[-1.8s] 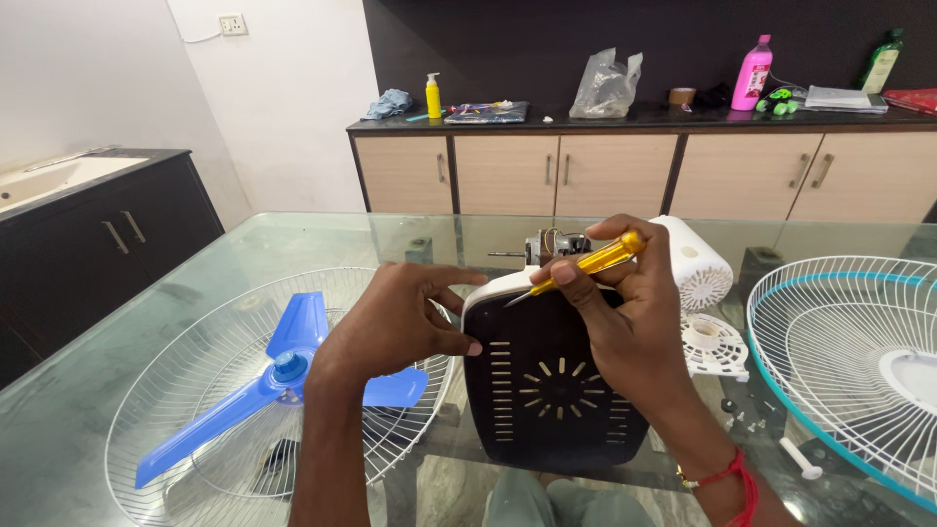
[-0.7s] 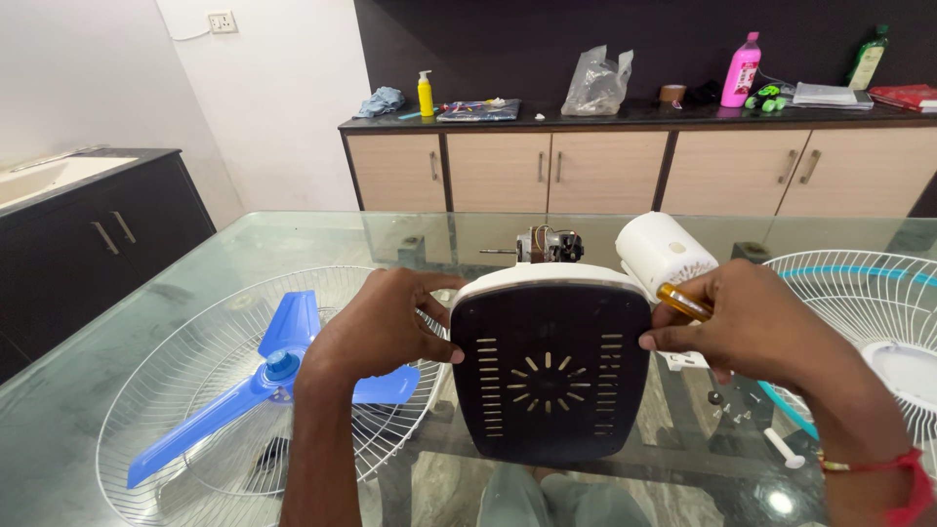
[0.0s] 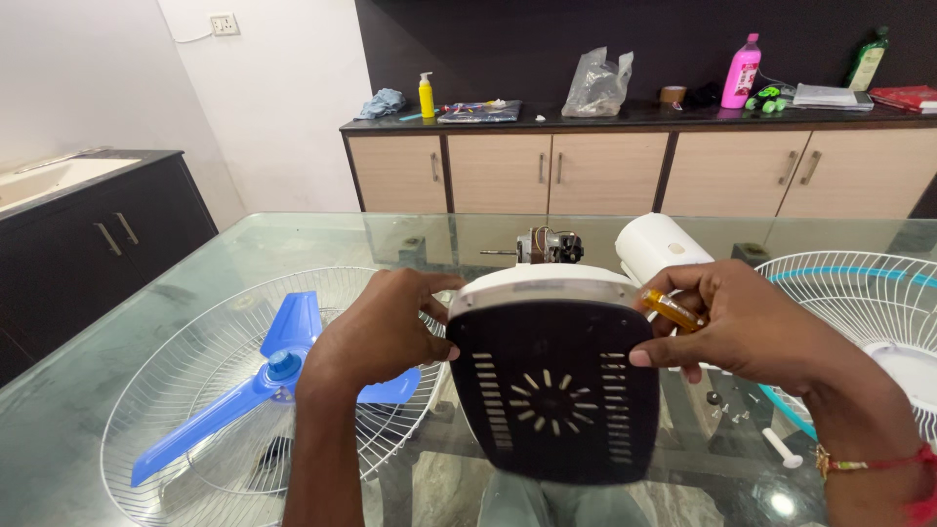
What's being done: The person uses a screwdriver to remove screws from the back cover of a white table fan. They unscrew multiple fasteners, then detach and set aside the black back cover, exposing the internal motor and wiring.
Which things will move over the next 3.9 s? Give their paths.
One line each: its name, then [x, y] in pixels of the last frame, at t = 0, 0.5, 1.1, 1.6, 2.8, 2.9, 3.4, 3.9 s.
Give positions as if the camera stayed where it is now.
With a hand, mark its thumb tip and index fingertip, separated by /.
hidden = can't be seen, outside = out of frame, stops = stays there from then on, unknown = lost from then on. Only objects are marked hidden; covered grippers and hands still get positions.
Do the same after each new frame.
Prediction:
yellow-handled screwdriver: [685, 318] [808, 267] outside outside outside outside outside outside
black vented fan cover: [553, 394] [618, 334] [875, 233] [905, 314] [879, 270] [899, 282] [882, 343] [872, 347]
left hand: [459, 356]/[479, 291] [498, 330]/[501, 273] [653, 295]/[661, 287] [670, 317]/[699, 292] [573, 263]/[584, 232] [564, 269]/[560, 237] [561, 284]/[547, 254] [570, 294]/[551, 250]
right hand: [633, 365]/[636, 330] [743, 263]/[736, 246] outside outside/[936, 250] outside outside outside outside

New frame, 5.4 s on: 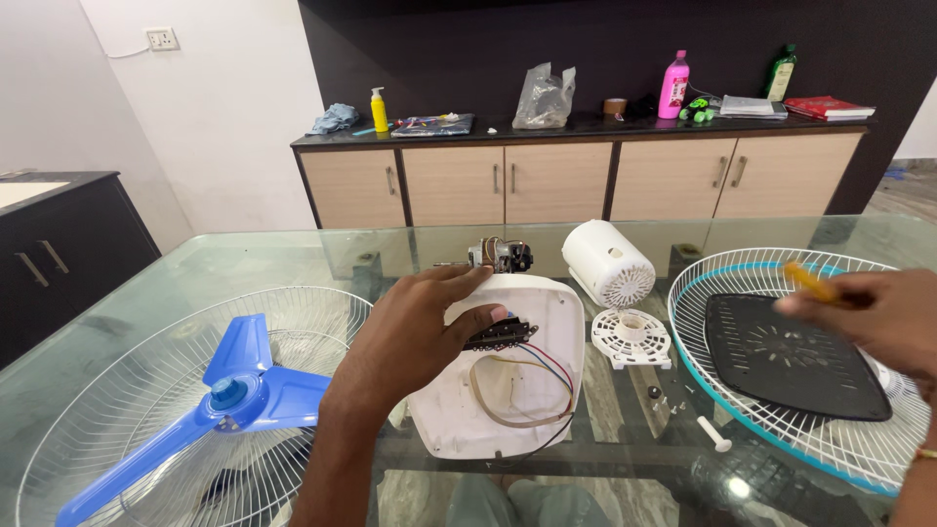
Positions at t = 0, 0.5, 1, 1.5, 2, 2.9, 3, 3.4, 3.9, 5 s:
yellow-handled screwdriver: [823, 293] [601, 391] [546, 388] [543, 378] [530, 377] [509, 362] [512, 357] [512, 365] [519, 380] [624, 392]
bundle of fan wires: [567, 385] [567, 385] [537, 370] [532, 360] [528, 361] [526, 367] [525, 370] [525, 372] [526, 365] [562, 385]
left hand: [502, 310]/[486, 267] [495, 302]/[485, 266] [488, 299]/[487, 269] [490, 298]/[487, 268] [491, 299]/[487, 270] [491, 301]/[484, 272] [491, 303]/[484, 274] [491, 301]/[484, 272] [492, 303]/[483, 274] [457, 297]/[457, 275]
right hand: [781, 315]/[813, 319] [604, 436]/[598, 390] [558, 416]/[572, 397] [553, 398]/[545, 377] [535, 394]/[540, 384] [525, 376]/[537, 366] [537, 373]/[547, 361] [543, 369]/[543, 362] [544, 400]/[542, 379] [622, 400]/[635, 388]

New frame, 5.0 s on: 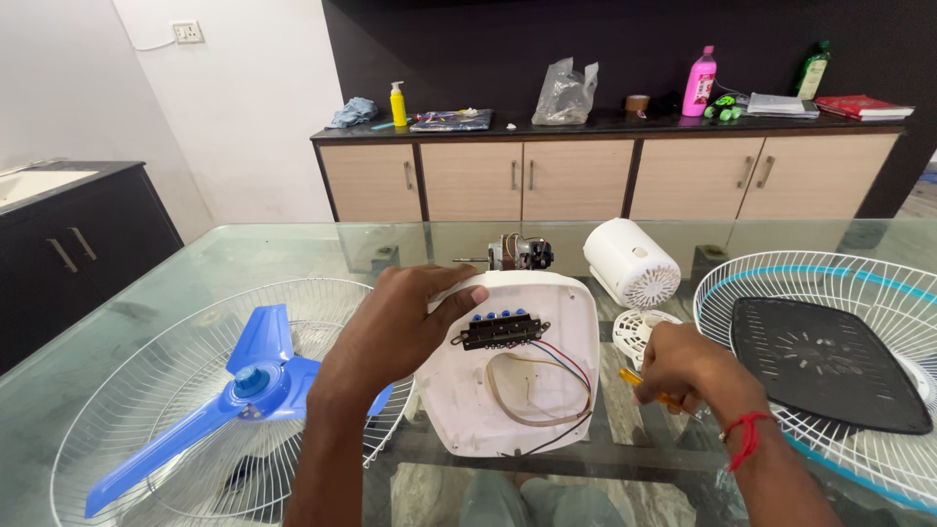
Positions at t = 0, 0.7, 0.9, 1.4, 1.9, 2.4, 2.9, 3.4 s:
yellow-handled screwdriver: [654, 392] [661, 432] stops
bundle of fan wires: [584, 384] [584, 384] [584, 384] [584, 384] [554, 362] [562, 368] [568, 369] [560, 366]
right hand: [644, 401]/[657, 388] [633, 422]/[629, 356] [590, 439]/[576, 311] [565, 374]/[600, 302] [582, 453]/[569, 436] [560, 384]/[564, 381] [582, 473]/[554, 414] [577, 397]/[565, 374]

